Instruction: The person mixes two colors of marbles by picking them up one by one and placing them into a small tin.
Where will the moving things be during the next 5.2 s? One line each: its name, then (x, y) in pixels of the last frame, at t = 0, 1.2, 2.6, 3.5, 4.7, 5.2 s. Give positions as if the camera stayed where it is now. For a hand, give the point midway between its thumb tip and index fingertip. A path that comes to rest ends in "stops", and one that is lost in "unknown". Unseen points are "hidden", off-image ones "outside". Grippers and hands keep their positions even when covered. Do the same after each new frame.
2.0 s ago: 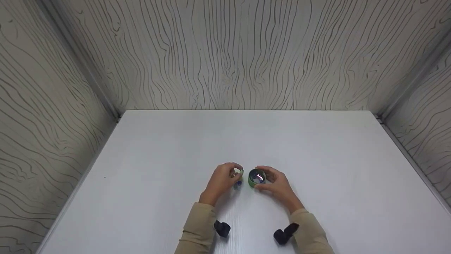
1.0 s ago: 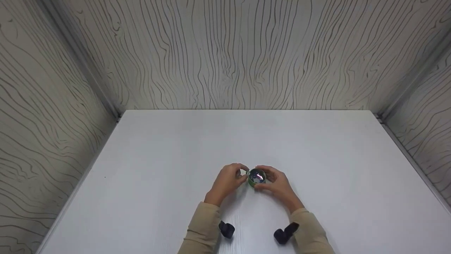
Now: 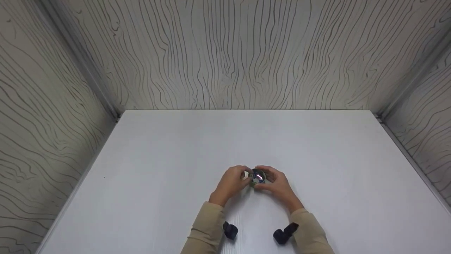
left hand: (257, 182) (252, 180) (242, 178) (238, 180) (235, 185) (235, 187)

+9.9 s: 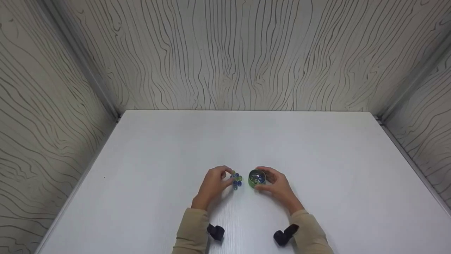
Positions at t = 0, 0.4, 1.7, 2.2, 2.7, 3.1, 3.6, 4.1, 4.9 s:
blue glass marble: (234, 176) (237, 176) (244, 175) (248, 176) (251, 177) (252, 177) (253, 177) hidden hidden
left hand: (239, 183) (242, 182) (249, 182) (253, 182) (255, 182) (256, 183) (257, 184) (255, 183) (249, 181)

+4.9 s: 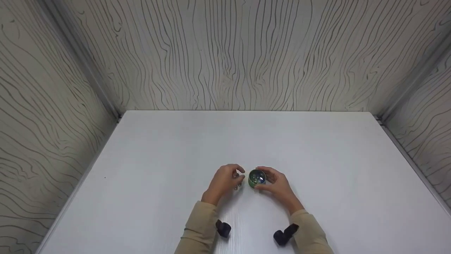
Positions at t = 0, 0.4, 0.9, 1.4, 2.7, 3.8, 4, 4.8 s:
left hand: (249, 181) (247, 179) (244, 178) (242, 178) (236, 182) stops

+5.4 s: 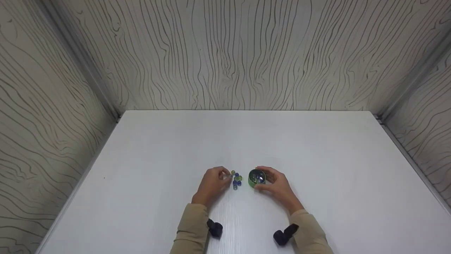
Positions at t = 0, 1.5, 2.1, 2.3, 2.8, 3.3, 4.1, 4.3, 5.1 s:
blue glass marble: (230, 176) (235, 173) (237, 172) (237, 171) (241, 173) (244, 174) (248, 175) stops
left hand: (236, 183) (240, 180) (242, 179) (242, 179) (246, 180) (249, 181) (253, 182) stops

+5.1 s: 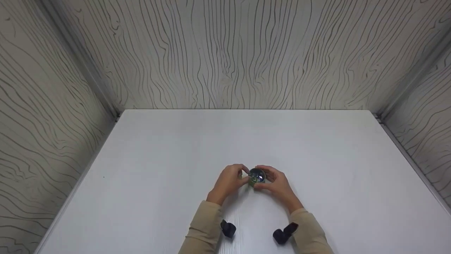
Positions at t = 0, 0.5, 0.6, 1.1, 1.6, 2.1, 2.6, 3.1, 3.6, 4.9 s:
left hand: (255, 182) (256, 182) (256, 182) (253, 182) (249, 181) (246, 181) (243, 178) (240, 176) stops

